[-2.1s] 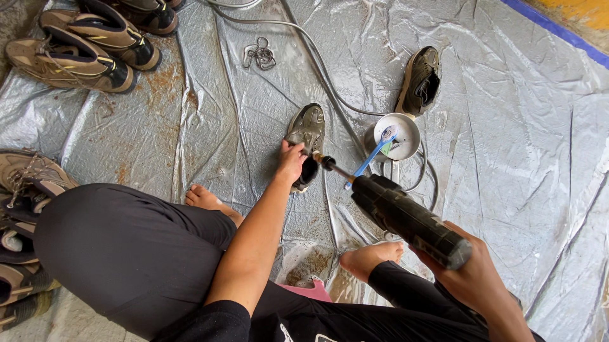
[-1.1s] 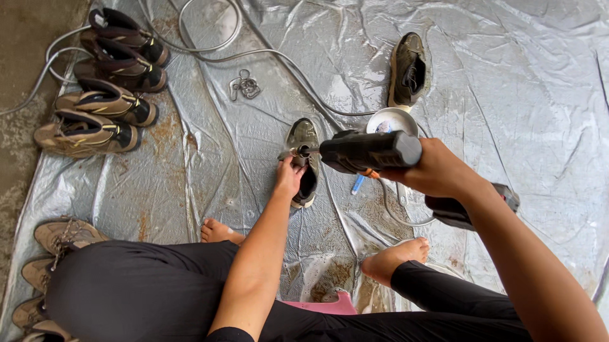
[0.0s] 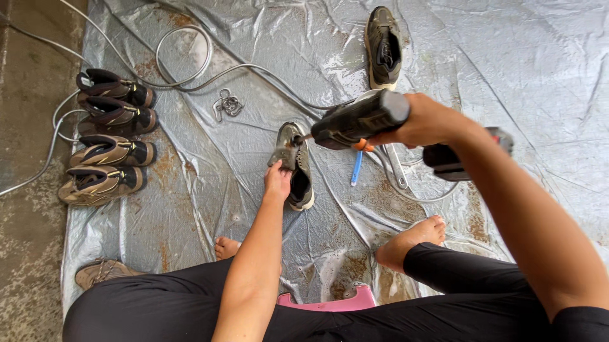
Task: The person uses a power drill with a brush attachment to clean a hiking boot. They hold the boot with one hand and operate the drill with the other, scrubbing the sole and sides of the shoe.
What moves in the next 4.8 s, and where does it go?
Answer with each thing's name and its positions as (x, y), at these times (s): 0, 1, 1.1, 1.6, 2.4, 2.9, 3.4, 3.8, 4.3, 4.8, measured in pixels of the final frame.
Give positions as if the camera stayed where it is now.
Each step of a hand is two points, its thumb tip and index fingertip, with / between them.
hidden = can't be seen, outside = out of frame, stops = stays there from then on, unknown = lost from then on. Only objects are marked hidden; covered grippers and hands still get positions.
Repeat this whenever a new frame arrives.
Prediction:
olive green hiking shoe with cream sole: (294, 161) (293, 163) (294, 163) (295, 163) (290, 159) (287, 159) (282, 154) (268, 148) stops
black cordless drill-style washer gun: (366, 121) (369, 121) (374, 122) (381, 117) (329, 131) (340, 201) (306, 193) (291, 156) (292, 143) (313, 159)
left hand: (282, 158)/(278, 157) (287, 174)/(280, 157) (287, 173)/(281, 158) (293, 174)/(276, 158) (297, 180)/(277, 162) (275, 160)/(276, 166) (266, 149)/(267, 151) (246, 137)/(249, 139) (254, 127)/(253, 130) (257, 136)/(257, 139)
right hand: (368, 140)/(384, 135) (367, 147)/(387, 145) (376, 149)/(395, 144) (381, 141)/(398, 136) (324, 160)/(347, 159) (333, 229)/(349, 241) (295, 224)/(327, 245) (303, 182)/(315, 167) (318, 166)/(313, 153) (338, 185)/(336, 173)

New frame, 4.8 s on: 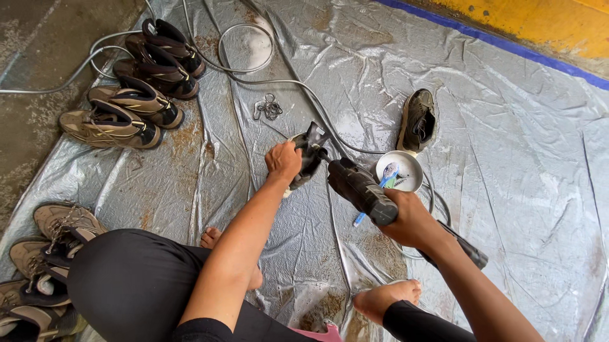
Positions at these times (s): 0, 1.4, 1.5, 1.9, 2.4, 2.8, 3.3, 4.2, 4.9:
olive green hiking shoe with cream sole: (305, 162) (294, 176) (297, 177) (297, 175) (301, 168) (302, 168) (282, 141) (287, 124) (305, 100)
black cordless drill-style washer gun: (364, 193) (392, 224) (397, 227) (383, 239) (375, 231) (374, 233) (355, 181) (347, 195) (384, 208)
left hand: (299, 151)/(295, 152) (297, 188)/(283, 197) (300, 191)/(285, 197) (292, 189)/(283, 199) (301, 186)/(280, 185) (301, 187)/(274, 175) (289, 153)/(259, 154) (296, 141)/(262, 130) (290, 144)/(273, 114)
right hand: (381, 225)/(379, 214) (406, 255)/(429, 263) (410, 258)/(427, 263) (404, 272)/(407, 262) (392, 269)/(395, 247) (390, 266)/(395, 255) (356, 208)/(365, 211) (338, 217)/(343, 233) (375, 225)/(372, 219)

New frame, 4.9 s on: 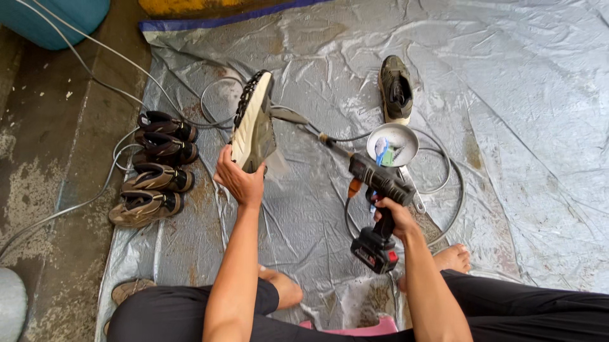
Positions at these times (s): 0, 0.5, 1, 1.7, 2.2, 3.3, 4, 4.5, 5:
olive green hiking shoe with cream sole: (254, 123) (265, 113) (244, 119) (260, 124) (270, 129) (262, 126) (255, 126) (250, 126) (256, 129)
black cordless drill-style washer gun: (379, 184) (366, 197) (371, 192) (352, 193) (346, 191) (342, 191) (341, 191) (340, 186) (340, 184)
left hand: (262, 164)/(230, 147) (274, 156)/(238, 137) (261, 142)/(226, 144) (281, 154)/(243, 154) (293, 162)/(259, 163) (288, 159)/(249, 162) (282, 157)/(243, 162) stops
right hand: (376, 204)/(373, 199) (359, 209)/(364, 211) (372, 212)/(368, 212) (358, 210)/(352, 210) (355, 208)/(348, 208) (349, 209)/(343, 210) (348, 209)/(343, 210) (347, 205)/(343, 206) (347, 201)/(342, 202)

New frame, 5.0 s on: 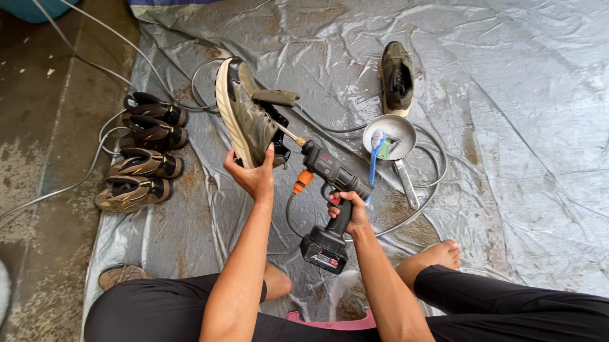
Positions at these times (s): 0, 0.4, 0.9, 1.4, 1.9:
olive green hiking shoe with cream sole: (246, 115) (252, 118) (256, 123) (252, 126) (248, 123)

